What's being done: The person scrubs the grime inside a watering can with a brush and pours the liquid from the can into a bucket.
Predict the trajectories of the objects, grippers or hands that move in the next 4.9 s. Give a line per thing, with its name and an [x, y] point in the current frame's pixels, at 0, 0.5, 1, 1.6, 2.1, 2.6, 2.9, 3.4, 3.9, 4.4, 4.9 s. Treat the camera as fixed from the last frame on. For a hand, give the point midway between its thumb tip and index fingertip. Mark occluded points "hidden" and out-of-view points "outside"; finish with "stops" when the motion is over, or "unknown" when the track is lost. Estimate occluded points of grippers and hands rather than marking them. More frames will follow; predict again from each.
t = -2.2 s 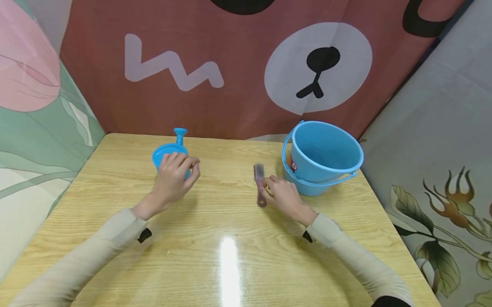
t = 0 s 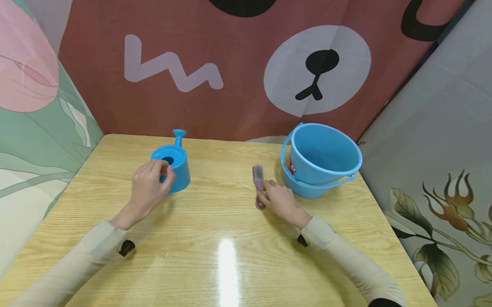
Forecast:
left hand: [170, 169] [168, 168] [163, 169] [160, 172] [162, 174] [162, 179] [164, 181] [168, 181] stops

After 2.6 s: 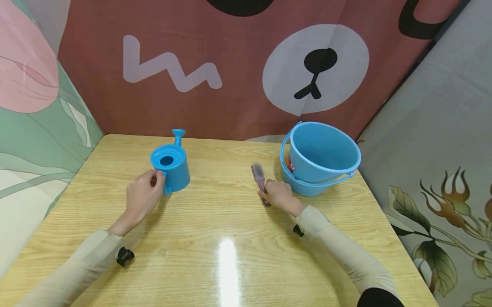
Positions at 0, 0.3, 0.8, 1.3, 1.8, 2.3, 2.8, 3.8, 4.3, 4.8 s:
small blue watering can: [171, 167] [171, 167] [171, 166] [171, 167] [171, 166] [171, 166] [171, 166] [179, 167] [184, 164] [187, 163]
left hand: [162, 178] [164, 180] [168, 181] [168, 179] [169, 179] [168, 179] [168, 179] [171, 179] [174, 175] [177, 174]
right hand: [266, 193] [266, 197] [266, 197] [266, 198] [267, 197] [268, 192] [269, 189] [270, 188] [270, 188] [267, 180]

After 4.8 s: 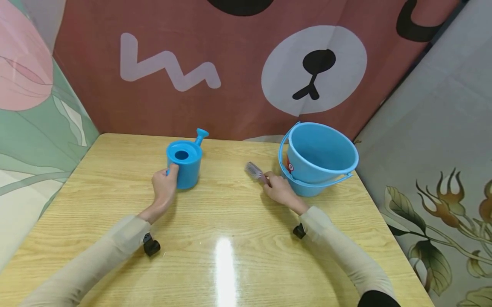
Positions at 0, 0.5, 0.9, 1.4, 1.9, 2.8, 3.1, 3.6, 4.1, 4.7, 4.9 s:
small blue watering can: [185, 163] [191, 161] [194, 162] [198, 162] [203, 163] [206, 164] [209, 165] stops
small mauve scrub brush: [262, 177] [260, 176] [257, 176] [254, 173] [244, 167] [232, 162] [229, 162] [231, 164] stops
left hand: [175, 174] [181, 172] [184, 173] [188, 173] [192, 174] [195, 175] [200, 176] [204, 176] [204, 178] stops
right hand: [265, 180] [262, 179] [262, 181] [259, 177] [252, 171] [242, 164] [239, 165] [241, 164] [243, 163] stops

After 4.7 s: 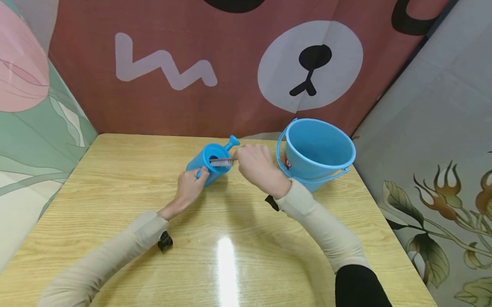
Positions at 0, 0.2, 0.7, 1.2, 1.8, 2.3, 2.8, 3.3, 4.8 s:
small mauve scrub brush: [230, 160] [231, 161] [227, 164] [226, 160] [224, 160] [225, 164] [224, 158] [223, 156] [219, 162]
right hand: [241, 158] [244, 160] [241, 160] [230, 158] [230, 156] [228, 162] [230, 155] [228, 155] [222, 156]

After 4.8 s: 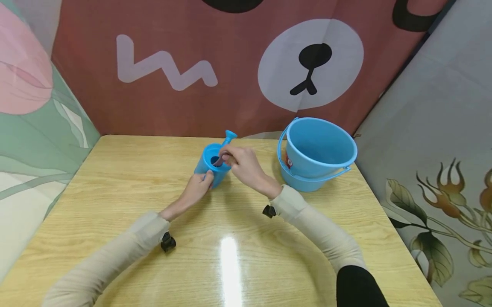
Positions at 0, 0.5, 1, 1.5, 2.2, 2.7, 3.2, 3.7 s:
right hand: [223, 155] [228, 157] [229, 158] [229, 158] [231, 159] [228, 162] [234, 166] [238, 163]

